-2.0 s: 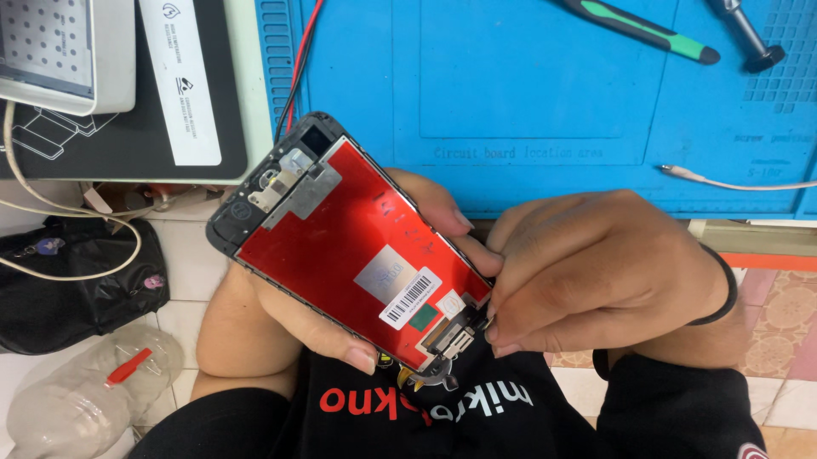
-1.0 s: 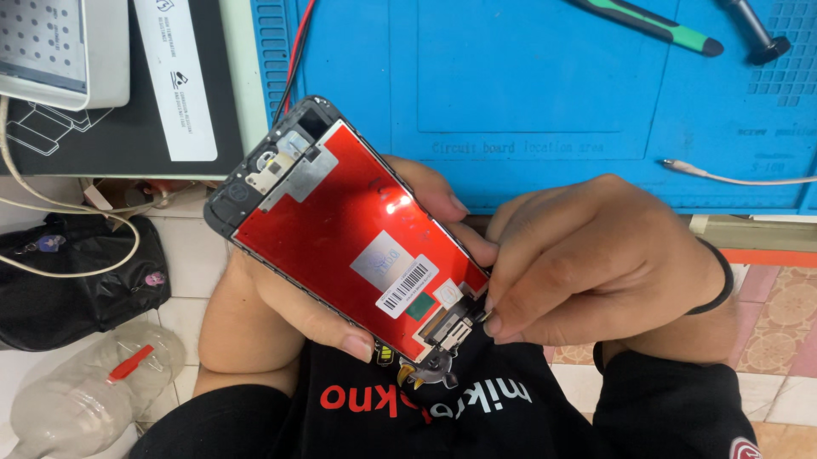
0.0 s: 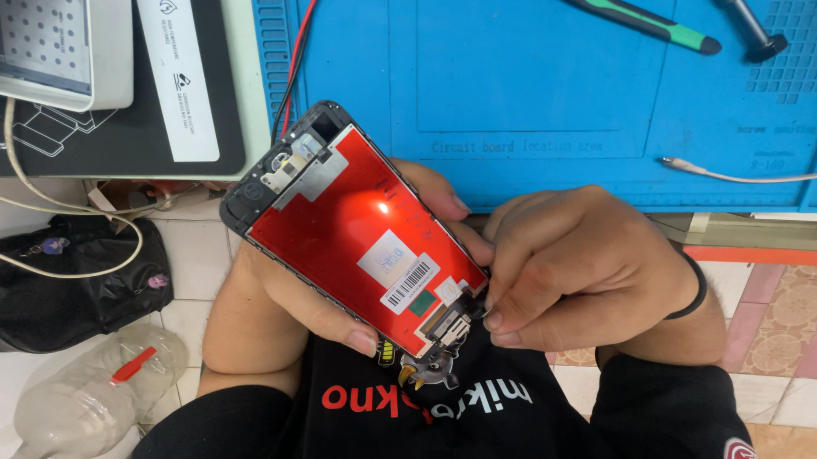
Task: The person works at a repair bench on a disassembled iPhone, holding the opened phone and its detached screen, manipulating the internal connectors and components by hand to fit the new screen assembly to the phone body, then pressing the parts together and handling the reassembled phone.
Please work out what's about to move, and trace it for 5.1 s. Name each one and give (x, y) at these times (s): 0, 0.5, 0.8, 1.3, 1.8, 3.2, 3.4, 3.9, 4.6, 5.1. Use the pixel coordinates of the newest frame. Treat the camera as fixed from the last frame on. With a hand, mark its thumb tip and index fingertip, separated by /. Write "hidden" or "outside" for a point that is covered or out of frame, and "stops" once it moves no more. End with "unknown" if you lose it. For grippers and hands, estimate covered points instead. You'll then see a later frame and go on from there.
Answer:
phone screen assembly with red backing: (357, 233) (355, 227) (356, 228) (439, 246) (724, 209) (763, 319) (756, 286) outside outside outside
left hand: (363, 345)/(452, 204) (360, 335)/(437, 203) (363, 338)/(440, 202) (501, 329)/(522, 182) (741, 322)/(782, 158) (746, 343)/(739, 318) (747, 310)/(737, 289) outside/(801, 266) (816, 260)/(791, 271) outside/(787, 271)
right hand: (510, 347)/(509, 333) (497, 327)/(498, 312) (499, 334)/(500, 320) (613, 276)/(655, 216) (809, 274)/outside outside outside outside outside outside

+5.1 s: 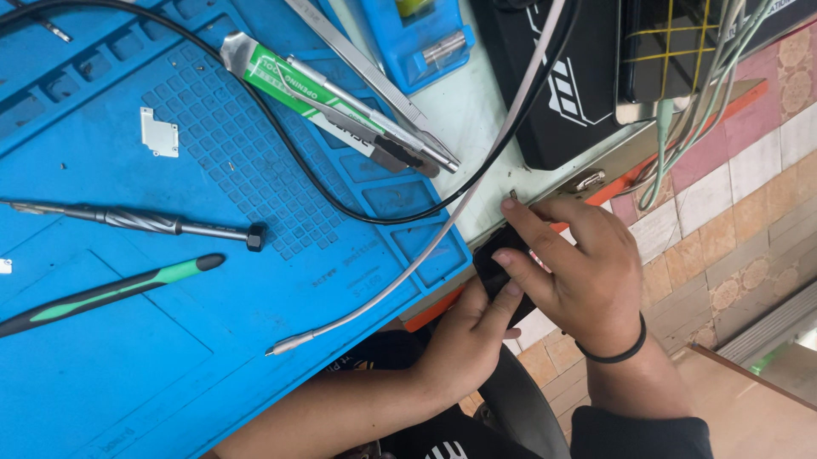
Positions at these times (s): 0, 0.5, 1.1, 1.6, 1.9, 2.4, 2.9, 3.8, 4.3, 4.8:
phone screen assembly with red backing: (506, 265) (508, 265) (559, 322) (551, 310) (529, 288) (513, 262) (507, 264) stops
left hand: (514, 285)/(515, 278) (522, 290)/(523, 283) (554, 367)/(560, 294) (535, 359)/(550, 280) (532, 324)/(540, 289) (516, 296)/(517, 309) (520, 297)/(513, 313) (524, 299)/(519, 303) (524, 300)/(519, 307) (525, 298)/(515, 312)
right hand: (497, 253)/(510, 202) (491, 263)/(512, 203) (546, 371)/(639, 256) (505, 357)/(581, 258) (489, 303)/(559, 218) (469, 273)/(524, 203) (470, 273)/(517, 198) (480, 268)/(515, 199) (483, 271)/(514, 200) (476, 275)/(516, 201)

